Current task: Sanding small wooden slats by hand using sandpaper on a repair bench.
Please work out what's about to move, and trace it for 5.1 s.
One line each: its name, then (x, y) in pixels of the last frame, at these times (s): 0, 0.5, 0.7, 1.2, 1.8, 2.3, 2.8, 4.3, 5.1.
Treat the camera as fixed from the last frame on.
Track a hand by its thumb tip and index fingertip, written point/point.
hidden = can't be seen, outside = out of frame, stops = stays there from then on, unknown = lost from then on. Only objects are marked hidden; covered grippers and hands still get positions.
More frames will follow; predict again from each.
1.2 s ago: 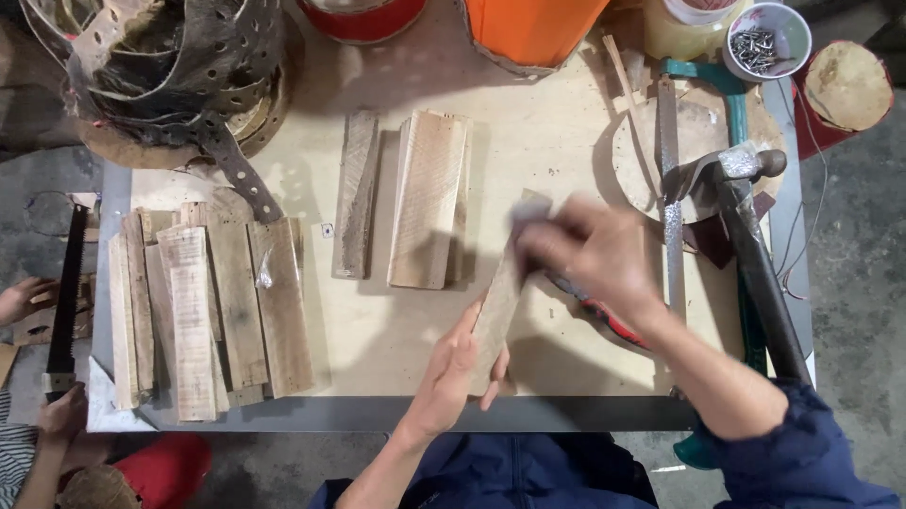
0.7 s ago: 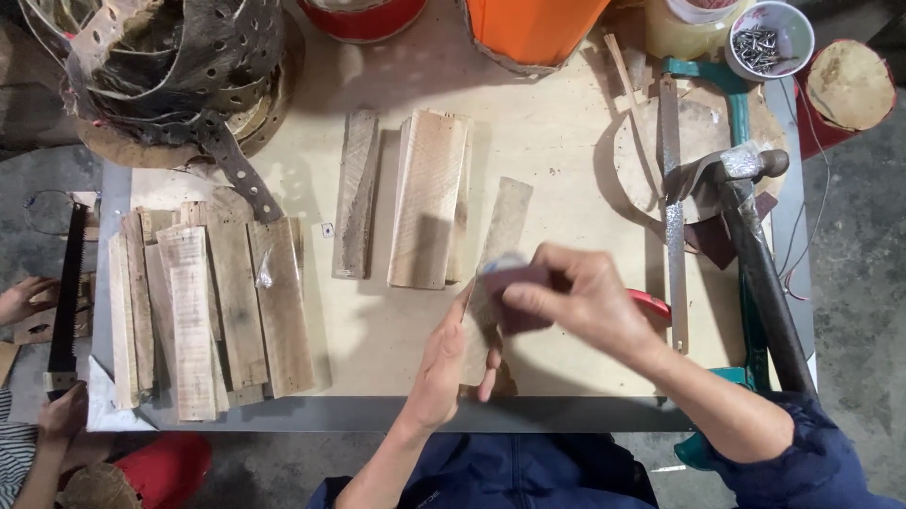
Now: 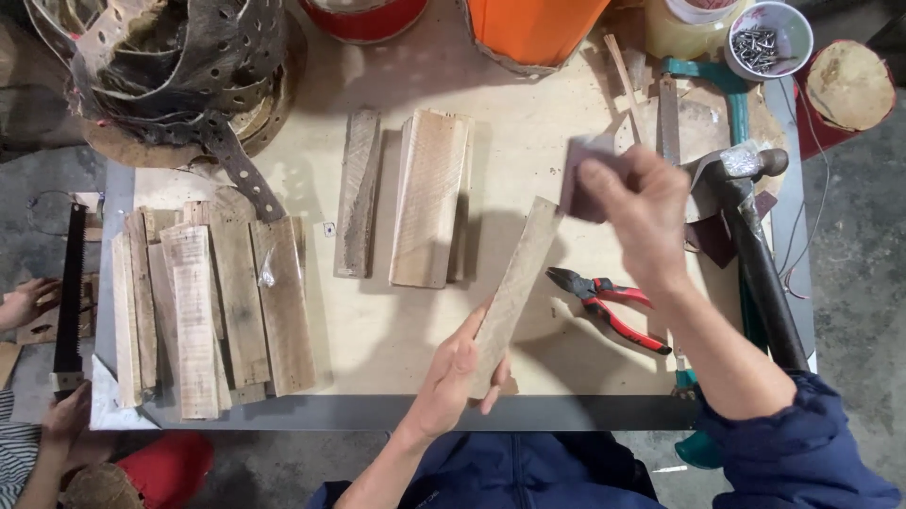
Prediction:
pale thin wooden slat: (512, 294) (505, 292) (491, 279) (496, 277) (494, 276) (491, 272) (493, 276) (493, 281) (501, 280)
folded maroon sandpaper: (590, 180) (605, 156) (516, 275) (513, 261) (511, 278) (499, 287) (521, 237) (520, 228) (584, 162)
left hand: (469, 340)/(506, 289) (456, 340)/(494, 293) (459, 317)/(500, 296) (449, 323)/(486, 272) (439, 321)/(480, 271) (434, 319)/(469, 271) (437, 316)/(485, 276) (460, 329)/(477, 282) (489, 320)/(502, 277)
right hand: (575, 179)/(574, 161) (593, 154)/(602, 155) (513, 257)/(519, 255) (493, 269)/(483, 260) (493, 275)/(534, 288) (486, 289)/(535, 303) (487, 242)/(503, 258) (515, 208)/(514, 214) (588, 145)/(599, 175)

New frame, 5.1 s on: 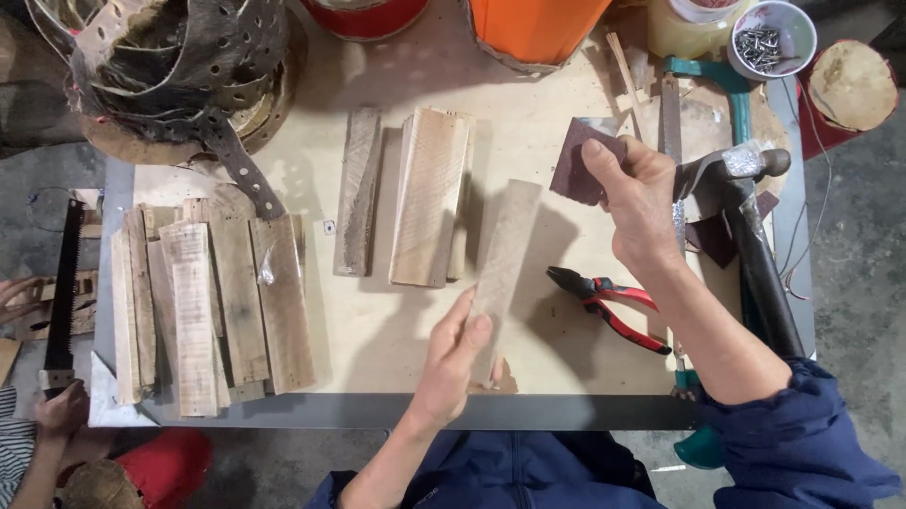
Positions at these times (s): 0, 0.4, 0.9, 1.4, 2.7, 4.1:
pale thin wooden slat: (501, 280) (496, 277) (498, 274) (493, 278) (508, 297) (444, 199)
folded maroon sandpaper: (585, 161) (554, 203) (555, 205) (542, 218) (520, 284) (534, 224)
left hand: (489, 320)/(502, 277) (492, 315)/(502, 278) (492, 320)/(500, 274) (489, 317)/(501, 279) (511, 358)/(502, 287) (388, 205)/(361, 174)
right hand: (589, 145)/(600, 174) (552, 190)/(557, 204) (551, 193)/(573, 216) (534, 213)/(543, 228) (517, 267)/(515, 276) (530, 220)/(540, 198)

